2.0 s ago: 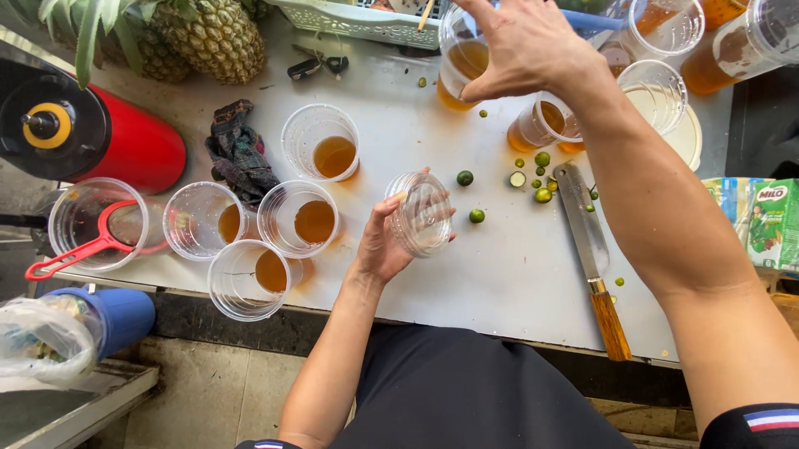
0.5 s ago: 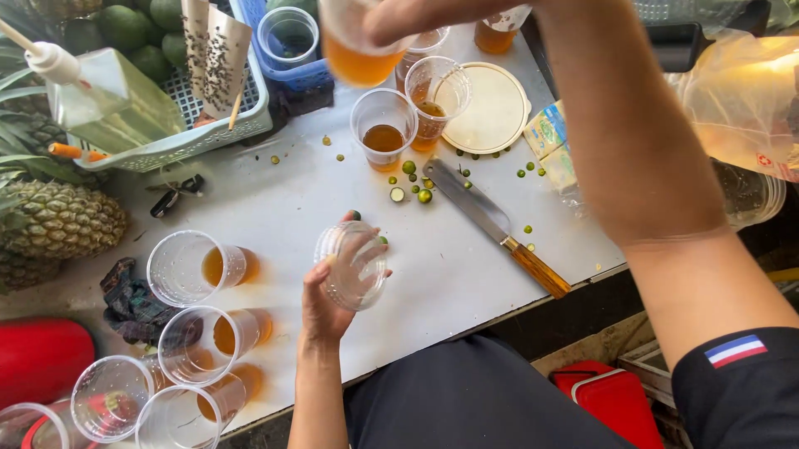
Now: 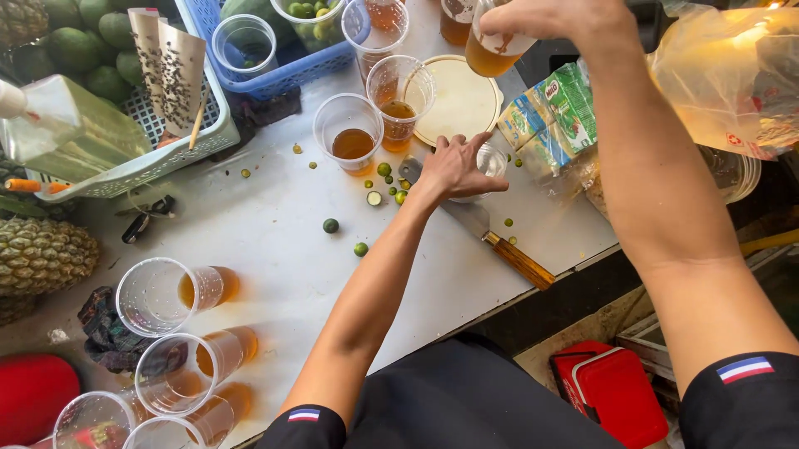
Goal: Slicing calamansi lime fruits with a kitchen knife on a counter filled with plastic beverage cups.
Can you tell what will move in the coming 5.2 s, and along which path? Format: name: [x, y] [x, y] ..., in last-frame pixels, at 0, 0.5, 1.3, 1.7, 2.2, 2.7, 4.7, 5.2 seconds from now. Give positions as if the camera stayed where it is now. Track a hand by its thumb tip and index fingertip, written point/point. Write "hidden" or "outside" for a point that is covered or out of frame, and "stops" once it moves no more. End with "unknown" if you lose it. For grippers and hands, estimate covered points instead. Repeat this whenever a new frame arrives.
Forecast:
large printed plastic cup of tea: [497, 41] [501, 37] [508, 30] [516, 30] stops
clear plastic cup of tea: [399, 99] [399, 99] [399, 99] [393, 123] [452, 101] [463, 92] stops
stack of clear plastic lids: [488, 163] [479, 176] [477, 184] [479, 188] [435, 217] [493, 163] hidden hidden
left hand: [502, 189]/[488, 130] [491, 207]/[477, 149] [487, 215]/[480, 152] [491, 224]/[484, 149] [450, 226]/[442, 165] [476, 140]/[498, 123] [510, 185]/[528, 184] [509, 188]/[528, 187]

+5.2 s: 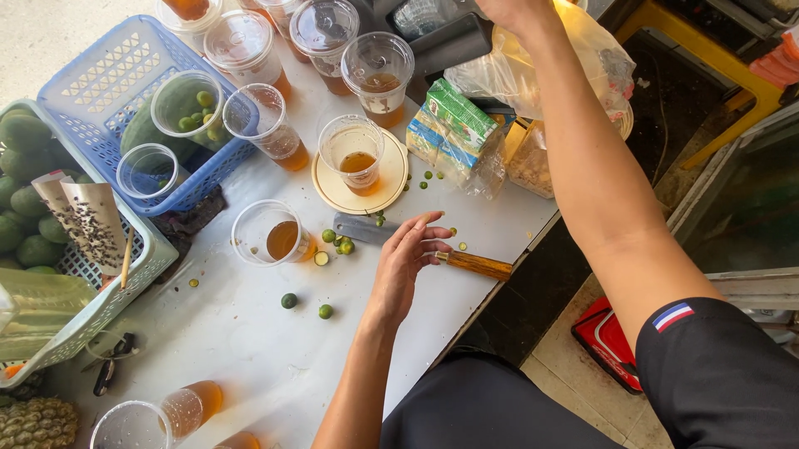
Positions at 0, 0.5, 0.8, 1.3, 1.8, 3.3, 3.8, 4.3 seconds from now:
clear plastic cup of tea: [355, 153] [355, 153] [355, 153] [355, 153] [355, 153] [330, 112] hidden hidden
stack of clear plastic lids: hidden hidden [421, 190] [371, 255] [358, 261] [284, 272] [240, 267] [241, 240]
clear plastic lid: hidden hidden hidden hidden [374, 217] [315, 70] hidden hidden
left hand: [419, 224]/[441, 214] [418, 220]/[440, 211] [378, 219]/[407, 193] [350, 262]/[357, 220] [353, 267]/[360, 231] [258, 308]/[281, 223] [217, 302]/[237, 229] [232, 265]/[234, 216]

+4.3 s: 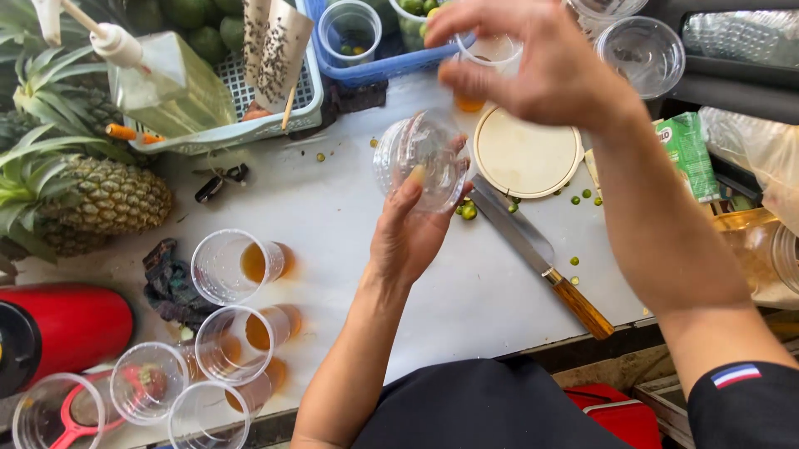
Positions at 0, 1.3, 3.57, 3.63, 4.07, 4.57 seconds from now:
clear plastic cup of tea: [433, 161] [433, 161] [433, 161] [433, 161] [433, 161] [416, 167]
stack of clear plastic lids: [422, 160] [371, 195] [379, 172] [383, 175] [364, 211] [370, 205]
clear plastic lid: hidden hidden hidden hidden [391, 167] [420, 156]
left hand: [412, 186]/[418, 125] [386, 214]/[366, 156] [382, 187]/[372, 134] [387, 191]/[374, 136] [365, 221]/[364, 166] [369, 207]/[369, 173]
right hand: [454, 67]/[455, 35] [498, 6]/[499, 4] unknown

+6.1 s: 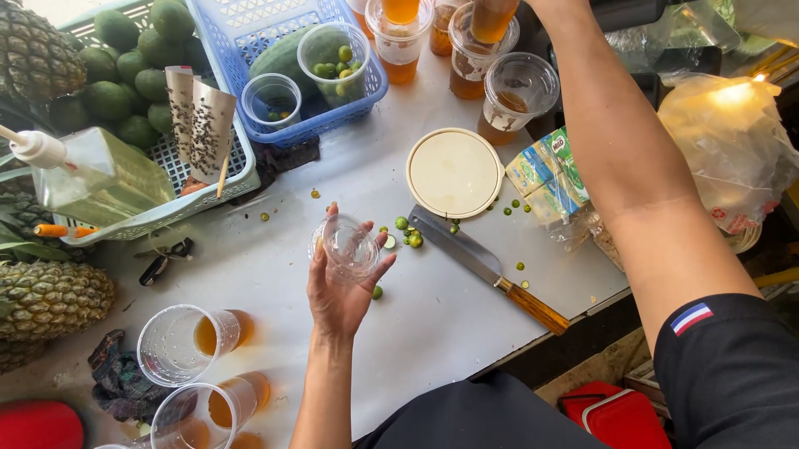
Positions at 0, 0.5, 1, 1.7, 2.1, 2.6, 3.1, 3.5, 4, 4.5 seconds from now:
clear plastic cup of tea: [190, 342] [190, 342] [190, 342] [170, 322] [187, 309] [249, 247] [407, 96] [411, 85] [410, 69] [410, 69]
stack of clear plastic lids: [346, 249] [327, 259] [241, 350] [264, 319] [272, 326] [285, 326] [323, 291] [327, 287] [302, 291] [284, 379]
clear plastic lid: hidden hidden hidden [141, 342] [154, 327] [227, 245] [400, 74] [406, 60] [408, 47] [408, 47]
left hand: [320, 252]/[331, 209] [296, 258]/[315, 220] [208, 374]/[231, 314] [248, 314]/[233, 308] [260, 318]/[242, 313] [279, 319]/[239, 302] [285, 294]/[316, 258] [292, 286]/[322, 254] [259, 298]/[289, 262] [234, 399]/[260, 348]

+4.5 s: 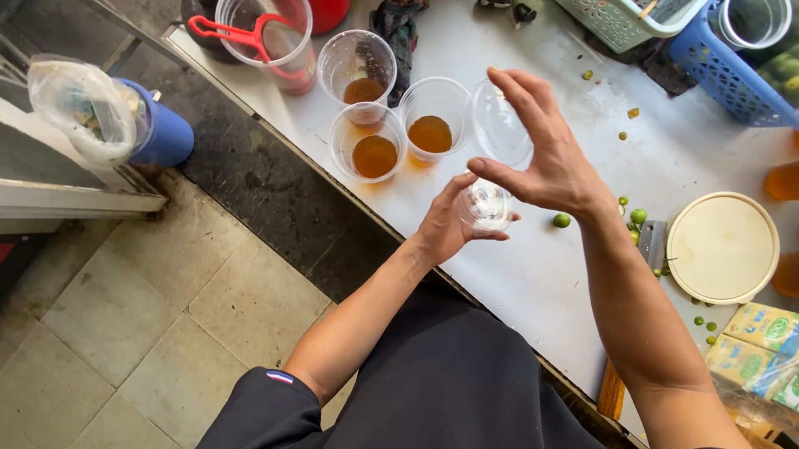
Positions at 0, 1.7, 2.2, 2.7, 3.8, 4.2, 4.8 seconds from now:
clear plastic cup of tea: [434, 120] [785, 179] hidden hidden hidden hidden outside
clear plastic cup of tea: [371, 145] [371, 145] [371, 145] [371, 145] [371, 145] [455, 140] [598, 156]
stack of clear plastic lids: [484, 206] [556, 217] [623, 244] [608, 216] [372, 181] [433, 182] [501, 200]
clear plastic lid: [502, 122] outside hidden hidden hidden hidden hidden
clear plastic lid: hidden hidden hidden hidden [409, 123] [460, 125] [610, 145]
left hand: [462, 169]/[499, 168] [579, 205]/[578, 179] [644, 206]/[650, 217] [617, 167]/[633, 186] [395, 186]/[361, 127] [459, 198]/[435, 131] [521, 202]/[522, 145]
right hand: [473, 171]/[492, 76] [747, 193]/outside unknown

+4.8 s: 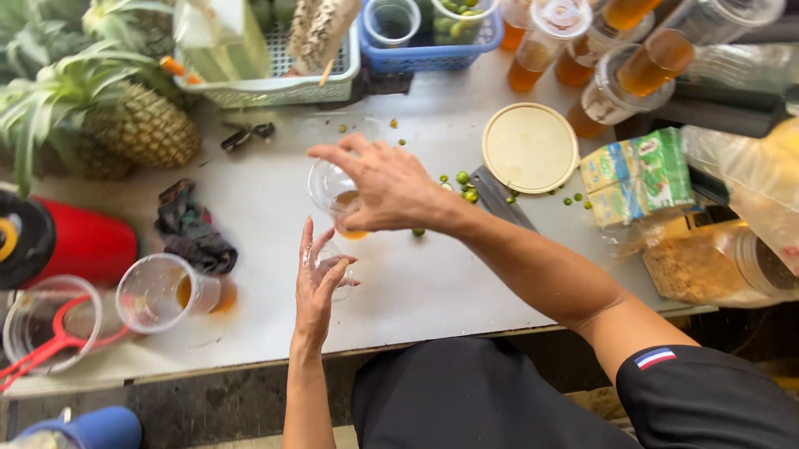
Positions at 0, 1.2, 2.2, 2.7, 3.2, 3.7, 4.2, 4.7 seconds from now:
clear plastic cup of tea: [342, 193] hidden hidden [562, 18] hidden hidden hidden hidden
clear plastic cup of tea: [169, 293] [169, 293] [143, 306] [247, 227] [504, 55] [518, 55] stops
stack of clear plastic lids: [332, 271] [387, 222] hidden hidden hidden hidden hidden hidden
left hand: [342, 261]/[308, 220] [351, 197]/[384, 177] [202, 284]/[143, 291] [286, 217]/[241, 204] [522, 79]/[492, 41] [507, 86]/[469, 28] outside/[447, 13] unknown
right hand: [345, 221]/[312, 154] [489, 37]/[515, 14] [140, 345]/[99, 306] [230, 227]/[210, 172] [547, 212]/[561, 184] [558, 253]/[572, 231] [556, 257]/[569, 238] [543, 236]/[555, 214]

